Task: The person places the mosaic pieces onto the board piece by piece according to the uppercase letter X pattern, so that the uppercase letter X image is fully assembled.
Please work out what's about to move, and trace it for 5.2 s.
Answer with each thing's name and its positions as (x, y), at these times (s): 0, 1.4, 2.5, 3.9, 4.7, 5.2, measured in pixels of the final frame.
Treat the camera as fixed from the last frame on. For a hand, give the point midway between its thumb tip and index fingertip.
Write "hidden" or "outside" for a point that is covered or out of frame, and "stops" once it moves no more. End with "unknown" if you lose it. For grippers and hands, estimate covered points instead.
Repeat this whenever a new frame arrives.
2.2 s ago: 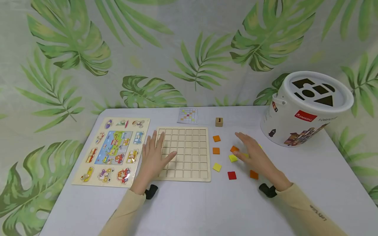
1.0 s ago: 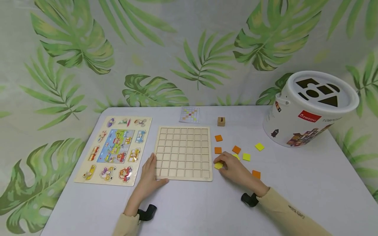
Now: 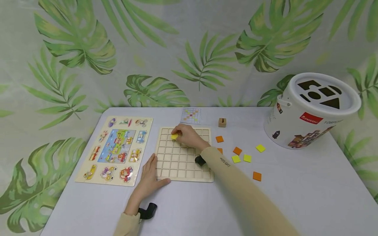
orange square tile: (220, 151) (220, 151) (215, 147) (199, 138) stops
yellow square tile: (247, 158) (247, 158) (247, 158) (247, 158) (248, 158) (235, 149)
right hand: (177, 137) (214, 138) (217, 147) (222, 139) (248, 158) (236, 150)

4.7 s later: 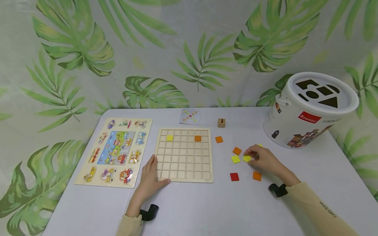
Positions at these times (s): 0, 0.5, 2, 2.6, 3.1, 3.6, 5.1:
yellow square tile: (247, 158) (234, 149) (175, 144) stops
orange square tile: (219, 140) (219, 140) (219, 140) (219, 140) (219, 140) (219, 140) (191, 145)
right hand: (248, 158) (236, 150) (178, 144) (185, 141) (221, 138) (222, 140) (197, 143)

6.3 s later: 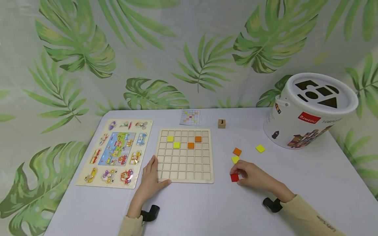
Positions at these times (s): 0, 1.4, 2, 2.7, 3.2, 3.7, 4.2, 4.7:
red square tile: (234, 177) (184, 152) stops
orange square tile: (237, 151) (237, 151) (237, 151) (236, 151) (237, 151) (235, 148) (193, 155) (175, 159)
right hand: (236, 177) (186, 152) (189, 149) (238, 150) (240, 151) (236, 149) (196, 155) (178, 159)

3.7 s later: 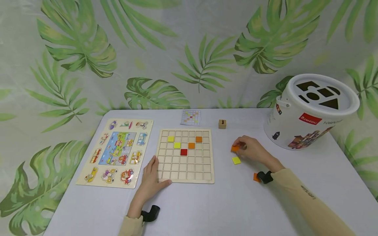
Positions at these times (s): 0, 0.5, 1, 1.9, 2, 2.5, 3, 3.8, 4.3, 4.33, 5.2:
orange square tile: (235, 149) (194, 155) (175, 159) stops
yellow square tile: (236, 161) (236, 161) (236, 161) (236, 161) (236, 161) (236, 160) (233, 159) (193, 160) stops
right hand: (237, 149) (196, 155) (179, 159) (231, 154) (237, 156) (239, 161) (234, 160) (195, 160) (197, 157) (198, 157) (257, 174)

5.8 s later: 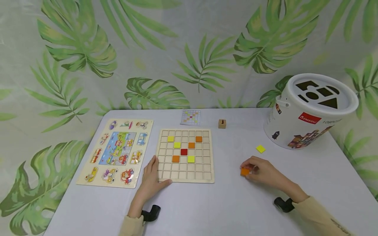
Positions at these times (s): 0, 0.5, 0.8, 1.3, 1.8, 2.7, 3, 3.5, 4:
orange square tile: (245, 172) (207, 166) (185, 165) (168, 167) stops
yellow square tile: (260, 149) (260, 149) (260, 149) (260, 149) (260, 149) (260, 149) (260, 149) (242, 149) (205, 164)
right hand: (246, 171) (208, 166) (187, 166) (171, 166) (171, 164) (256, 148) (259, 150) (243, 150) (208, 164)

